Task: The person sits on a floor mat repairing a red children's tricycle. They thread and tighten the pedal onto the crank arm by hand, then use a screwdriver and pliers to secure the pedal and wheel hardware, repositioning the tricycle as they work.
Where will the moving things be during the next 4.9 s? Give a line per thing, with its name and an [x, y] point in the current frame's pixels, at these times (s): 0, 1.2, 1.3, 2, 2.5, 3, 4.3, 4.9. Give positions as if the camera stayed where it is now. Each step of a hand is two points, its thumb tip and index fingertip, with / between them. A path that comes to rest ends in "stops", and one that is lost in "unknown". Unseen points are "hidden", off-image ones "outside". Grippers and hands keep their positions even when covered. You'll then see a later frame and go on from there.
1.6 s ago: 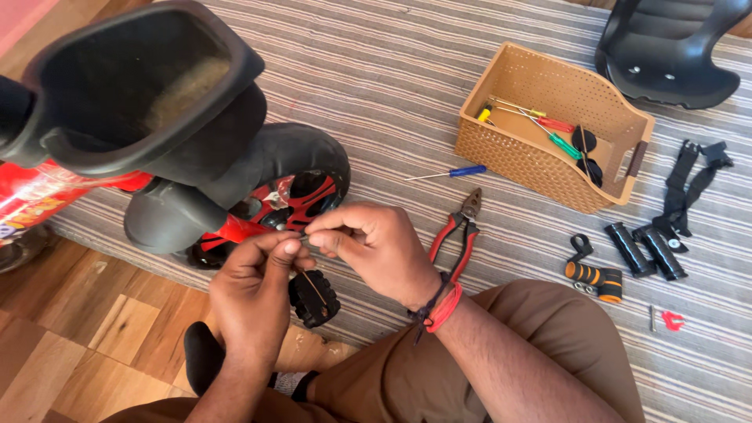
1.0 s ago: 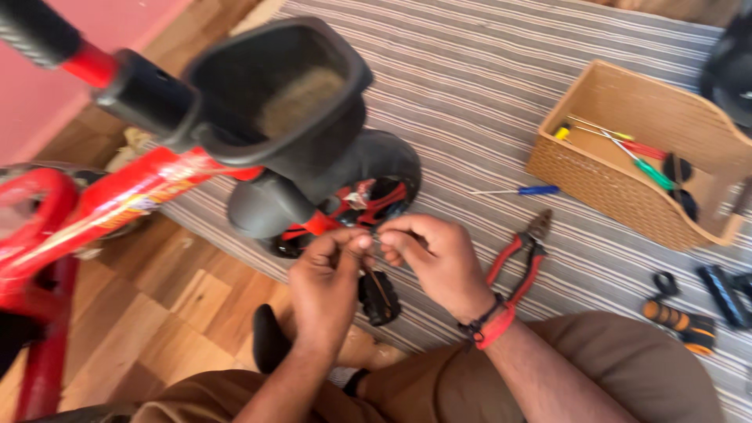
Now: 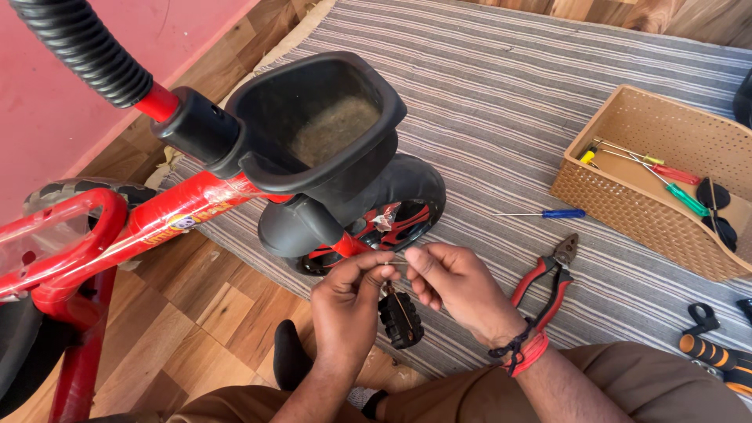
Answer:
left hand: [386, 267]/[389, 257] [390, 272]/[388, 258] [393, 273]/[391, 257] [381, 258]/[383, 273] [384, 262]/[390, 261] [389, 267]/[390, 270] [386, 264]/[388, 285] [377, 260]/[384, 284]
right hand: [414, 252]/[410, 280] [412, 262]/[406, 279] [413, 260]/[405, 276] [407, 272]/[401, 259] stops

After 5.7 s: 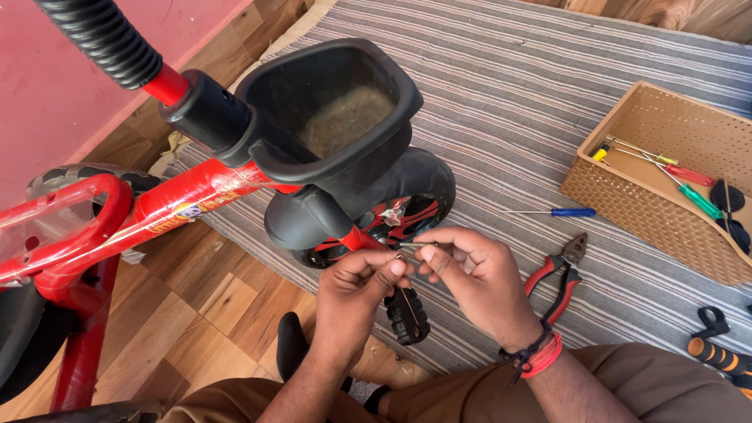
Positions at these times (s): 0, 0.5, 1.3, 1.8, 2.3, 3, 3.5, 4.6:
thin metal bolt: [415, 244] [407, 256] [412, 257] [415, 245] [411, 243] [393, 243] [392, 246] [387, 247]
left hand: [397, 265]/[403, 259] [407, 272]/[407, 269] [411, 272]/[407, 261] [408, 272]/[403, 262] [378, 263]/[386, 260] [357, 259]/[366, 259] [361, 260]/[370, 255] [365, 264]/[372, 250]
right hand: [427, 253]/[417, 239] [418, 262]/[411, 257] [415, 266]/[415, 262] [427, 253]/[415, 254] [425, 248]/[424, 243] [407, 239]/[404, 231] [404, 244]/[406, 237] [397, 244]/[393, 234]

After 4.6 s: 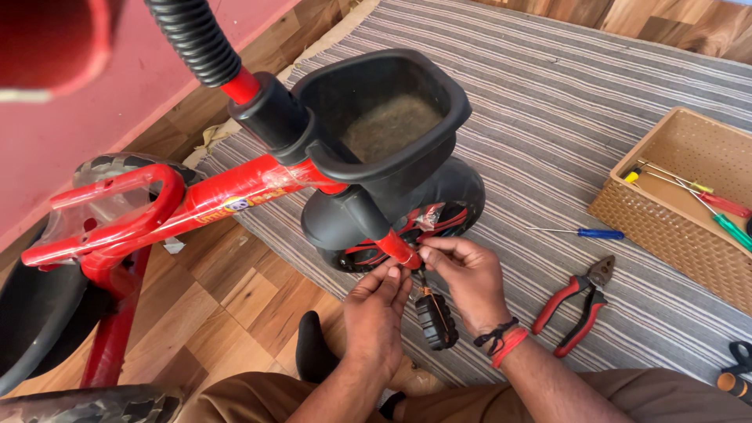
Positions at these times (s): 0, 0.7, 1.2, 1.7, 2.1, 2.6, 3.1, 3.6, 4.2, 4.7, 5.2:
left hand: [393, 269]/[400, 256] [429, 267]/[435, 274] [429, 270]/[439, 268] [426, 268]/[435, 261] [387, 261]/[394, 256] [395, 261]/[400, 260] [387, 258]/[400, 267] [379, 259]/[398, 272] [377, 274]/[391, 270] [379, 277]/[384, 263] [388, 273]/[395, 262]
right hand: [426, 252]/[423, 242] [434, 248]/[431, 239] [431, 248]/[429, 240] [423, 259]/[419, 251] [425, 256]/[422, 247] [425, 255]/[420, 247] [422, 253]/[418, 250] [425, 257]/[418, 250] [441, 266]/[434, 253] [435, 261]/[428, 247] [429, 266]/[421, 252]

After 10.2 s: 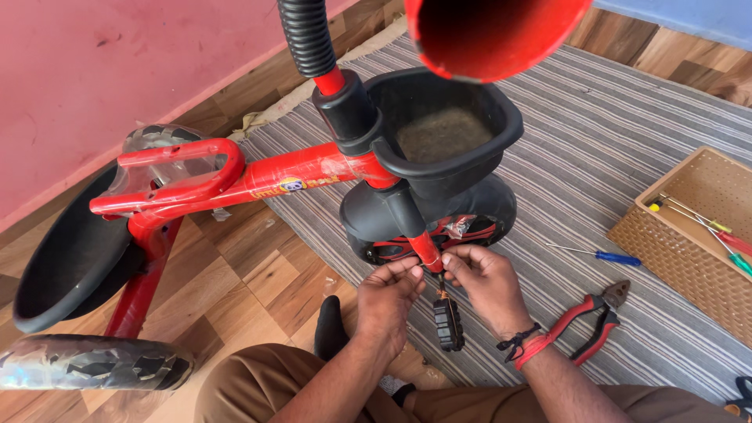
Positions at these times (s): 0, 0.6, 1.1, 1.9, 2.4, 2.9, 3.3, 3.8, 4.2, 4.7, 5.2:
left hand: [417, 269]/[417, 262] [414, 265]/[419, 263] [414, 261]/[422, 264] [421, 268]/[422, 260] [420, 267]/[424, 259] [418, 265]/[424, 264] [414, 262]/[422, 255] [415, 261]/[428, 256] [412, 262]/[424, 254] stops

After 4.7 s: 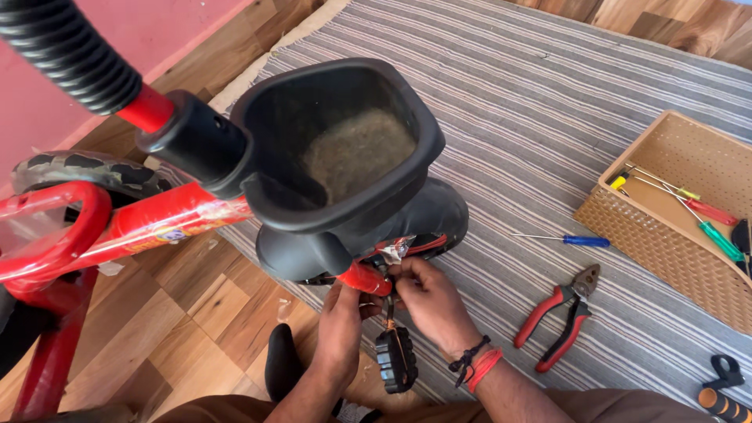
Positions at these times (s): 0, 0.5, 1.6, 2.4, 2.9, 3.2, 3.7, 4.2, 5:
left hand: [352, 274]/[374, 277] [354, 276]/[374, 275] [352, 276]/[369, 270] [351, 266]/[375, 264] [348, 265]/[373, 263] [349, 266]/[370, 262] [361, 277]/[368, 278] [365, 281]/[370, 278] [351, 276]/[363, 275]
right hand: [400, 281]/[389, 275] [398, 282]/[394, 265] [403, 284]/[394, 267] [399, 291]/[392, 260] [398, 294]/[388, 256] [394, 293]/[387, 246] [383, 282]/[376, 264] [391, 274]/[387, 264] [393, 273]/[388, 264]

